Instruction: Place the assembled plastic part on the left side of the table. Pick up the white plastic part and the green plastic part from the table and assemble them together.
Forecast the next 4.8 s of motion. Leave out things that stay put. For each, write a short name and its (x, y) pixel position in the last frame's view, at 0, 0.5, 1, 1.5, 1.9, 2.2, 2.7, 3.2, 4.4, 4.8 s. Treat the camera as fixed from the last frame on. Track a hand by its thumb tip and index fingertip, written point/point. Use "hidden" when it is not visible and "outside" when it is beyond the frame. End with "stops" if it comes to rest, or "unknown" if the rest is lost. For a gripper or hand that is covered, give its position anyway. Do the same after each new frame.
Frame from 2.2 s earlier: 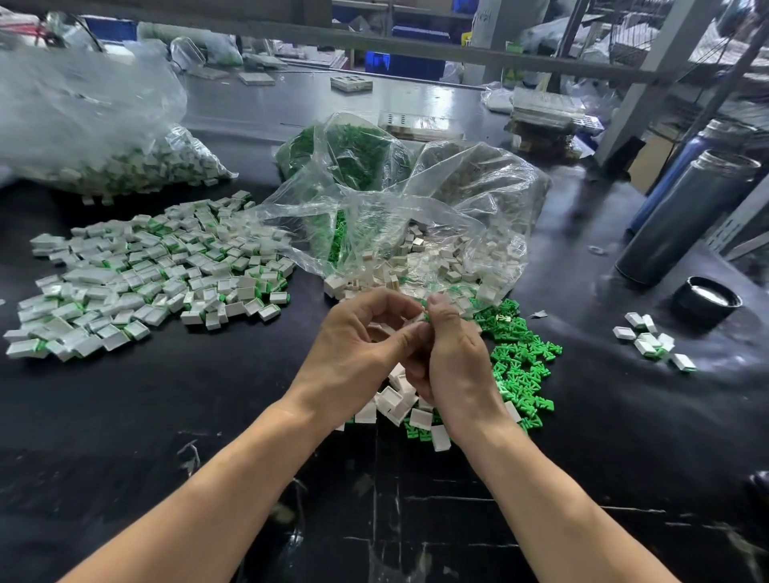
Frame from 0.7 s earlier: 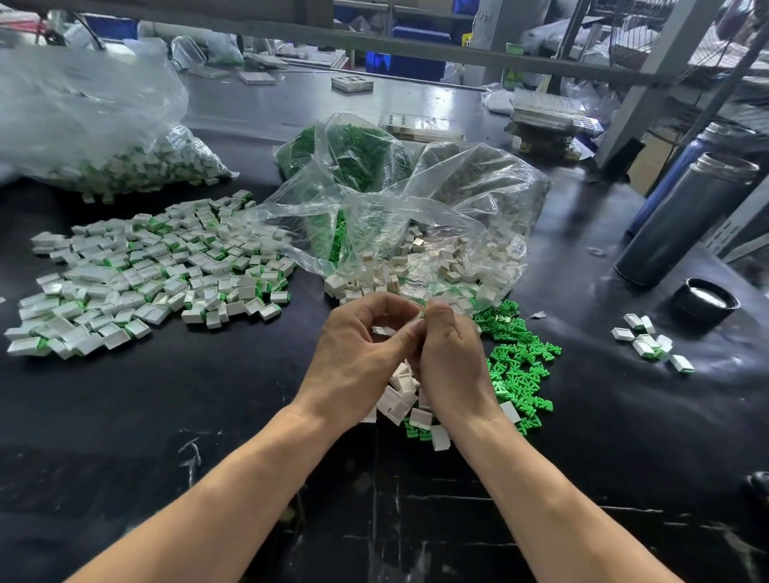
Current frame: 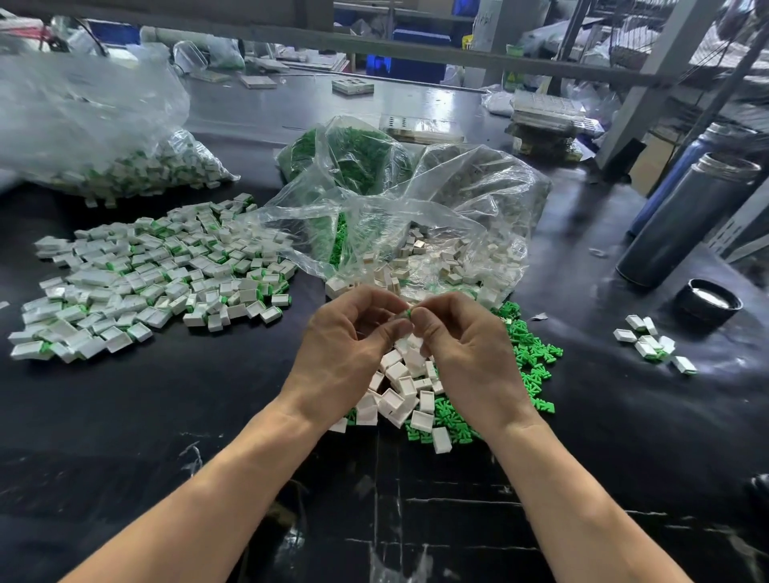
white plastic housing: hidden (366, 365) (366, 365) (371, 363) (378, 339) (383, 320) (401, 319) (402, 317) (401, 319) (397, 325)
green plastic clip: hidden hidden hidden hidden hidden (444, 315) (417, 311) (412, 318) (409, 320) (404, 327)
left hand: (408, 326)/(407, 313) (299, 312)/(299, 312) (349, 336)/(348, 340) (376, 363)/(376, 364) (373, 355)/(372, 354) (382, 323)/(388, 310) (399, 330)/(405, 313) (404, 329)/(409, 307) (404, 328)/(405, 322) (395, 334)/(399, 333)
right hand: (413, 312)/(412, 316) (445, 323)/(447, 332) (457, 336)/(465, 340) (456, 368)/(463, 367) (453, 357)/(462, 359) (445, 309)/(455, 309) (421, 315)/(425, 300) (415, 321)/(416, 311) (412, 323)/(411, 322) (406, 332)/(408, 333)

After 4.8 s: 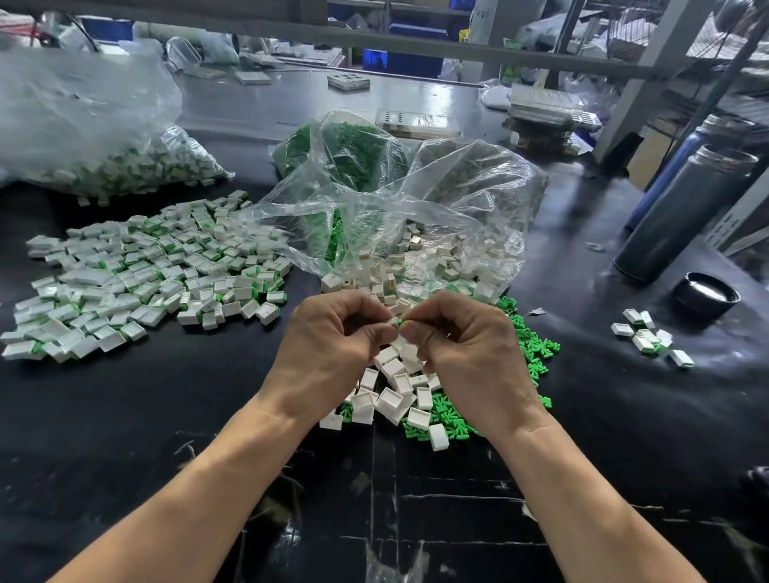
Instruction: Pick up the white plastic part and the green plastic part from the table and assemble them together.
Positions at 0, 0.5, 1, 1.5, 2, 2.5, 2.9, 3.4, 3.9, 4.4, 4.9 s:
white plastic housing: (393, 321) (396, 331) (395, 339) (395, 336) (393, 326) (392, 320) (393, 312) (389, 310) (391, 325) (403, 317) (402, 314)
green plastic clip: (399, 323) hidden hidden hidden (403, 326) (407, 320) (403, 311) (402, 311) (407, 311) (413, 311) (416, 312)
left hand: (390, 330)/(394, 329) (390, 341)/(396, 336) (385, 347)/(395, 343) (384, 344)/(394, 339) (389, 329)/(394, 326) (395, 334)/(400, 314) (390, 312)/(394, 310) (391, 319)/(392, 313) (385, 335)/(393, 328) (393, 314)/(402, 311) (410, 323)/(408, 307)
right hand: (402, 328)/(403, 329) (405, 338)/(404, 340) (403, 345)/(400, 349) (402, 346)/(401, 346) (411, 329)/(403, 330) (410, 321)/(405, 340) (405, 321)/(409, 316) (403, 320)/(406, 316) (402, 332)/(403, 332) (420, 319)/(413, 310) (442, 282)/(387, 343)

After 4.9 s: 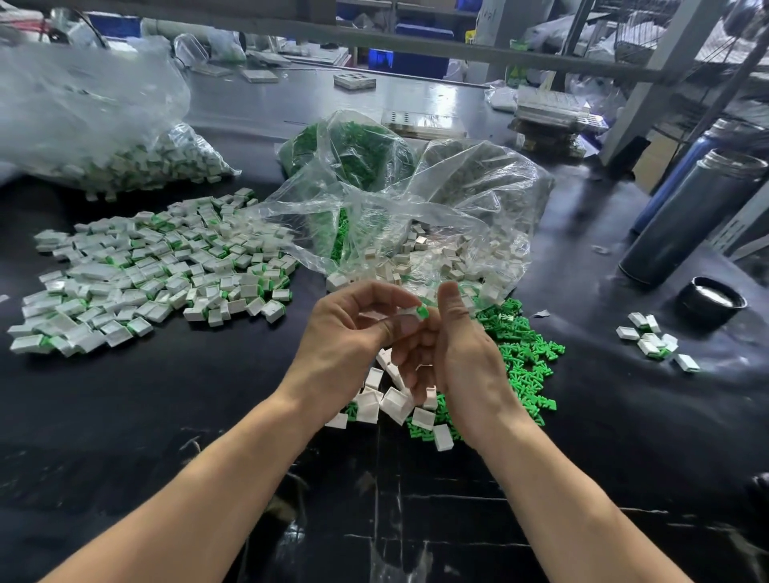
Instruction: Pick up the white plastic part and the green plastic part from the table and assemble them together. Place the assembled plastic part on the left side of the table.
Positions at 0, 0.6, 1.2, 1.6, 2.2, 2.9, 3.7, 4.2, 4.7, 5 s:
white plastic housing: (408, 314) (427, 316) (426, 316) (426, 314) (402, 305) (407, 311) hidden hidden hidden hidden
green plastic clip: (423, 313) (434, 313) hidden hidden (409, 304) (414, 311) hidden hidden hidden hidden
left hand: (416, 323)/(415, 307) (437, 322)/(433, 314) (436, 322)/(434, 316) (435, 319)/(432, 314) (413, 314)/(407, 299) (407, 321)/(410, 303) (271, 293)/(268, 282) (350, 332)/(347, 336) (361, 376)/(373, 364) (369, 383)/(366, 371)
right hand: (450, 282)/(394, 342) (443, 286)/(395, 305) (447, 291)/(396, 308) (444, 288)/(397, 307) (417, 303)/(415, 303) (415, 315)/(418, 313) (478, 299)/(463, 307) (476, 315)/(484, 332) (447, 364)/(448, 361) (448, 351)/(447, 355)

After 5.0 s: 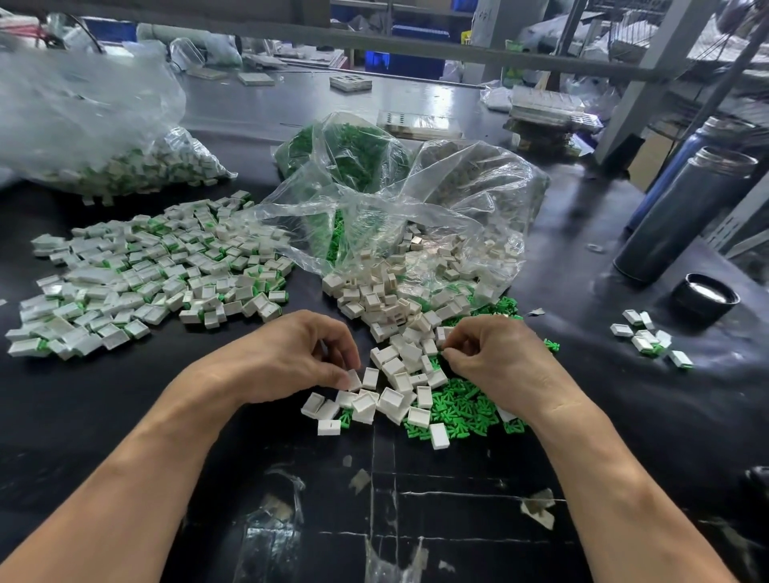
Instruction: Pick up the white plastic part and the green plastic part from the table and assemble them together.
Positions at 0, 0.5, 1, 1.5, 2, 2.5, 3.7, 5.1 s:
white plastic housing: (353, 380) (373, 321) (392, 315) (391, 317) (392, 316) (394, 324) (417, 318) (423, 318)
green plastic clip: hidden (430, 310) (403, 309) (401, 312) (398, 315) hidden (426, 317) (431, 315)
left hand: (364, 382)/(361, 370) (367, 332)/(367, 317) (385, 324)/(391, 312) (389, 321)/(391, 310) (395, 324)/(395, 312) (393, 334)/(399, 323) (429, 326)/(423, 316) (431, 323)/(427, 316)
right hand: (443, 349)/(442, 353) (437, 309)/(435, 308) (411, 310)/(409, 308) (406, 319)/(400, 309) (404, 320)/(403, 318) (403, 329)/(400, 330) (432, 282)/(388, 339) (439, 290)/(395, 323)

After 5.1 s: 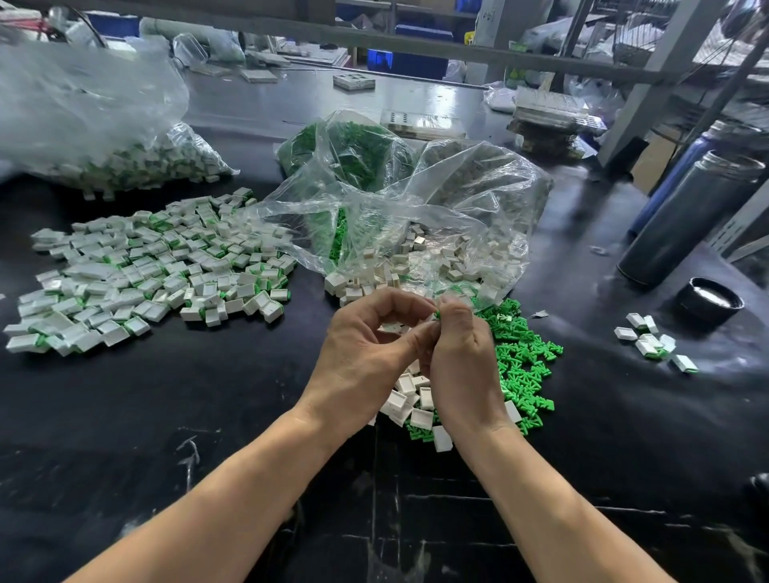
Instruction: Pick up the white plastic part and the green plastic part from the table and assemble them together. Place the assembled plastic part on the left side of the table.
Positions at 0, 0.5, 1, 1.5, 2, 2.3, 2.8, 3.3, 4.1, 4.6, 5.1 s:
white plastic housing: (428, 319) (426, 315) (425, 314) (419, 311) (396, 313) (401, 318) hidden hidden hidden hidden hidden
green plastic clip: (436, 316) (431, 310) (430, 309) (427, 309) (402, 310) hidden hidden hidden hidden hidden hidden
white plastic housing: (374, 374) (374, 374) (374, 374) (374, 374) (374, 374) (374, 374) (374, 374) (374, 374) (373, 361) (364, 327) (379, 316)
green plastic clip: hidden hidden hidden hidden hidden hidden hidden hidden hidden (459, 320) (404, 313)
left hand: (435, 324)/(432, 317) (433, 320)/(429, 316) (435, 320)/(433, 315) (428, 316)/(422, 310) (407, 319)/(407, 312) (404, 324)/(406, 315) (294, 301)/(292, 295) (278, 278)/(271, 272) (379, 363)/(371, 361) (369, 335)/(375, 320) (386, 321)/(390, 299)
right hand: (444, 290)/(399, 324) (441, 293)/(405, 329) (442, 291)/(398, 324) (445, 279)/(401, 327) (408, 312)/(406, 306) (409, 318)/(411, 321) (459, 308)/(456, 316) (476, 327)/(473, 330) (465, 327)/(455, 313) (466, 314)/(462, 310) (408, 323)/(407, 310)

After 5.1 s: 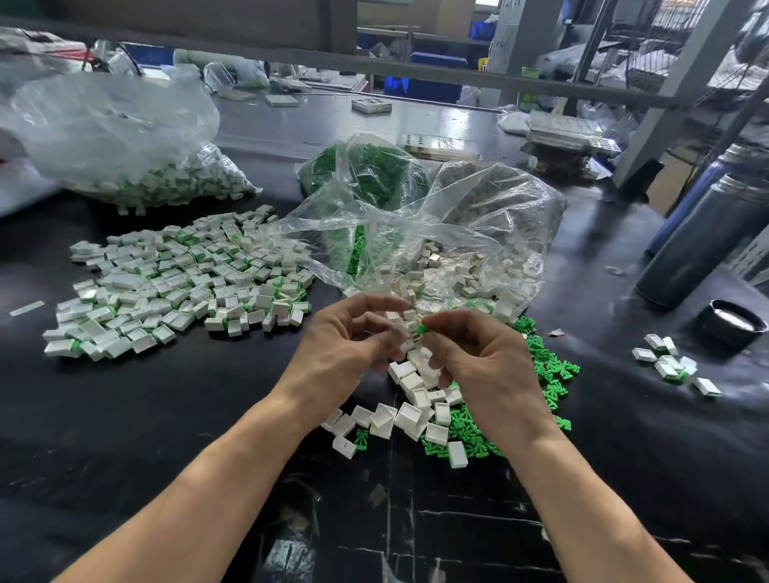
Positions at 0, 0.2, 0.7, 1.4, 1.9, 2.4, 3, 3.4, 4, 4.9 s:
white plastic housing: (398, 329) (399, 325) (409, 332) (412, 334) (408, 335) (409, 342) (414, 327) (436, 334) (437, 333) (421, 322)
green plastic clip: (421, 328) (420, 330) (421, 329) (423, 331) (415, 335) (420, 331) (425, 326) (445, 330) (443, 328) (427, 320)
left hand: (403, 335)/(407, 313) (401, 327)/(398, 316) (409, 331)/(406, 327) (416, 337)/(411, 331) (410, 343)/(410, 340) (404, 350)/(412, 344) (419, 332)/(415, 327) (446, 339)/(441, 332) (446, 335)/(443, 333) (428, 328)/(423, 323)
right hand: (424, 338)/(424, 325) (427, 339)/(425, 328) (424, 336)/(426, 326) (429, 332)/(424, 333) (421, 341)/(420, 339) (419, 345)/(416, 345) (457, 302)/(421, 334) (454, 303)/(411, 351) (461, 308)/(422, 349) (453, 299)/(434, 329)

